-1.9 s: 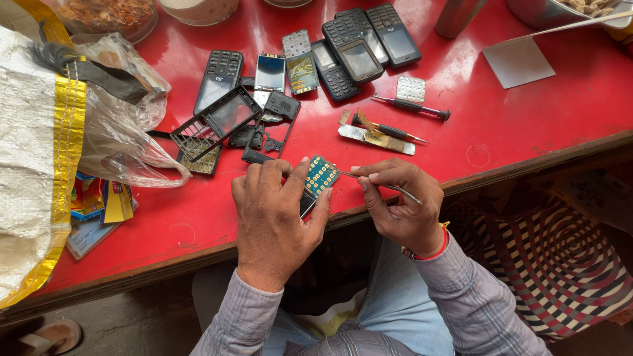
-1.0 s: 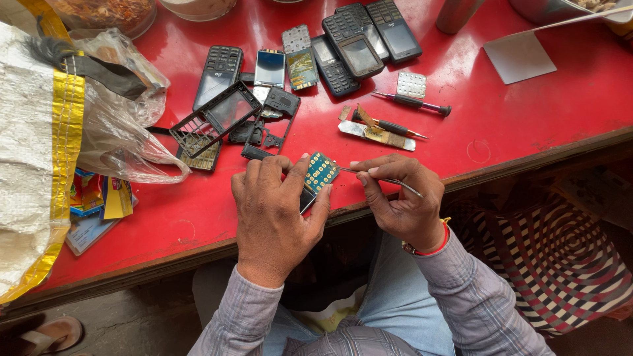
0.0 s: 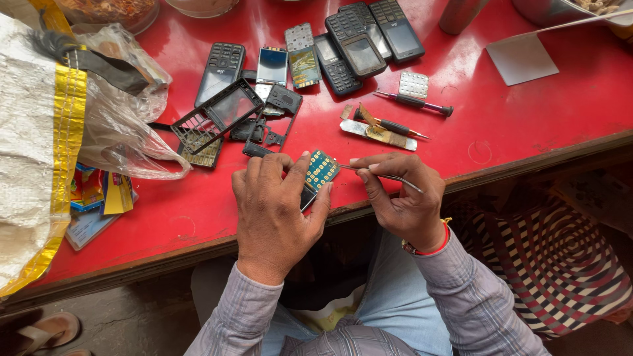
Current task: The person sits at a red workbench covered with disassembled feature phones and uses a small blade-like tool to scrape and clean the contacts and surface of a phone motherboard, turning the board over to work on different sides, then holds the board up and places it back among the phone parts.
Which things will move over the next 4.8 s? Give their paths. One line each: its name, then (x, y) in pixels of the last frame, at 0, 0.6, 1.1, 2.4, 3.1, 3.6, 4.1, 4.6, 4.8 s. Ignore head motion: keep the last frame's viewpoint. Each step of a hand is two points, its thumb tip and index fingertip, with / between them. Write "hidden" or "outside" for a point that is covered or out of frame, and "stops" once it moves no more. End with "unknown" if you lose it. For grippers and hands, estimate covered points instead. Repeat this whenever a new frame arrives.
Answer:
right hand: (363, 169)/(377, 166) (362, 170)/(377, 167) (359, 175)/(372, 173) stops

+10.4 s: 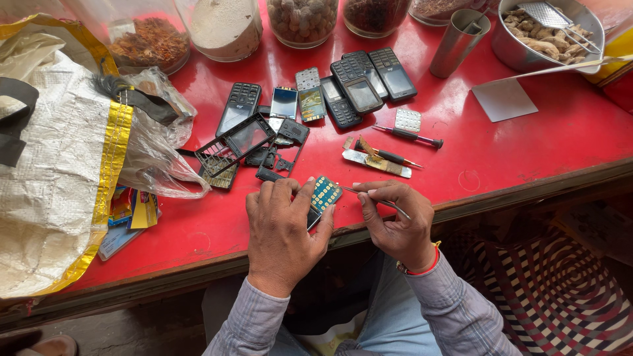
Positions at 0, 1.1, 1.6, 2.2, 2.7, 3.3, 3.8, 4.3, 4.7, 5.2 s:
metal tweezers: (379, 200) (382, 202) (383, 203) (382, 204) (382, 202) (400, 170) (379, 168) stops
left hand: (331, 208)/(312, 181) (333, 209)/(312, 182) (331, 209)/(312, 181) (331, 210)/(312, 181) (332, 209)/(312, 181) (325, 213)/(314, 181) (318, 210)/(317, 182) stops
right hand: (362, 194)/(373, 193) (364, 198)/(375, 196) (365, 197)/(377, 195) (364, 199)/(374, 198) (364, 197)/(374, 195) (384, 174)/(381, 167) (368, 179)/(370, 167) stops

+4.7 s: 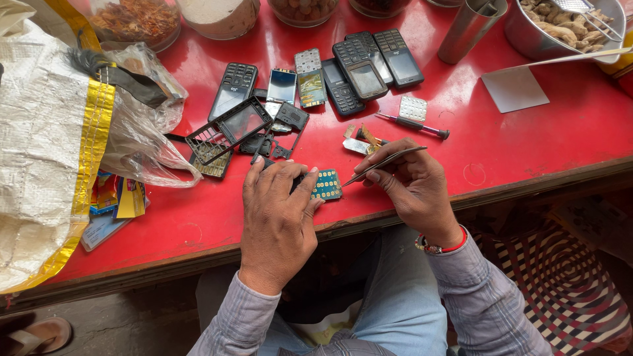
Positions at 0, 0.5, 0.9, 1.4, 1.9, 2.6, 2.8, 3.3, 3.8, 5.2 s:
metal tweezers: (384, 161) (382, 162) (380, 163) (380, 164) (382, 164) (381, 166) (379, 167) (388, 173) (382, 176) (404, 154)
right hand: (372, 173)/(375, 160) (370, 174)/(372, 160) (367, 176)/(369, 162) (365, 176)/(367, 162) (368, 176)/(373, 162) (365, 177)/(369, 163) (363, 178)/(367, 165) (369, 178)/(375, 168) (363, 183)/(367, 173) (391, 162)/(397, 148)

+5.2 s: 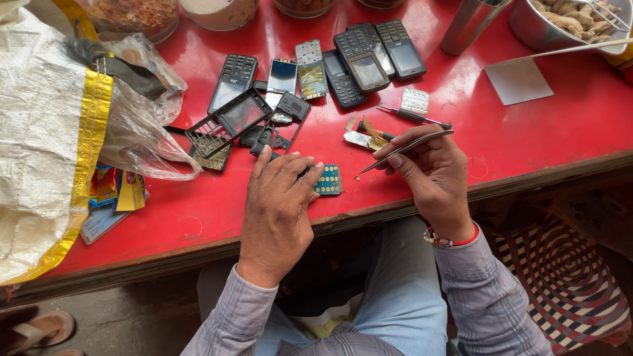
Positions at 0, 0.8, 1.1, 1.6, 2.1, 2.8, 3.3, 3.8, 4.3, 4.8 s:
blue phone motherboard with gold contacts: (319, 179) (338, 184) (320, 171) stops
metal tweezers: (405, 146) (412, 150) (410, 150) (401, 155) (388, 157) (386, 158) (386, 158) (386, 165) stops
black phone inner frame: (282, 128) (289, 115) (280, 109) stops
left hand: (308, 193)/(319, 167) (307, 199)/(346, 173) (300, 190)/(327, 166) stops
right hand: (393, 154)/(399, 140) (398, 160)/(405, 144) (396, 157)/(407, 144) (382, 166)/(401, 147) (371, 169)/(370, 157) (371, 168)/(368, 157) (370, 168)/(370, 158) (368, 177)/(369, 163) (369, 176)/(370, 164) (366, 182)/(367, 167)

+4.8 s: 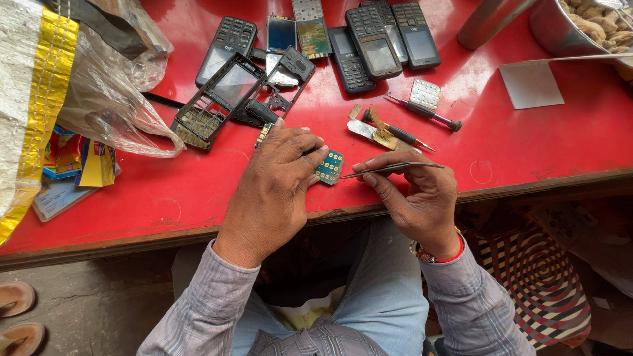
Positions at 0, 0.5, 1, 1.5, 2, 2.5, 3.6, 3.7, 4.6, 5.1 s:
metal tweezers: (392, 167) (391, 178) (391, 181) (390, 179) (391, 177) stops

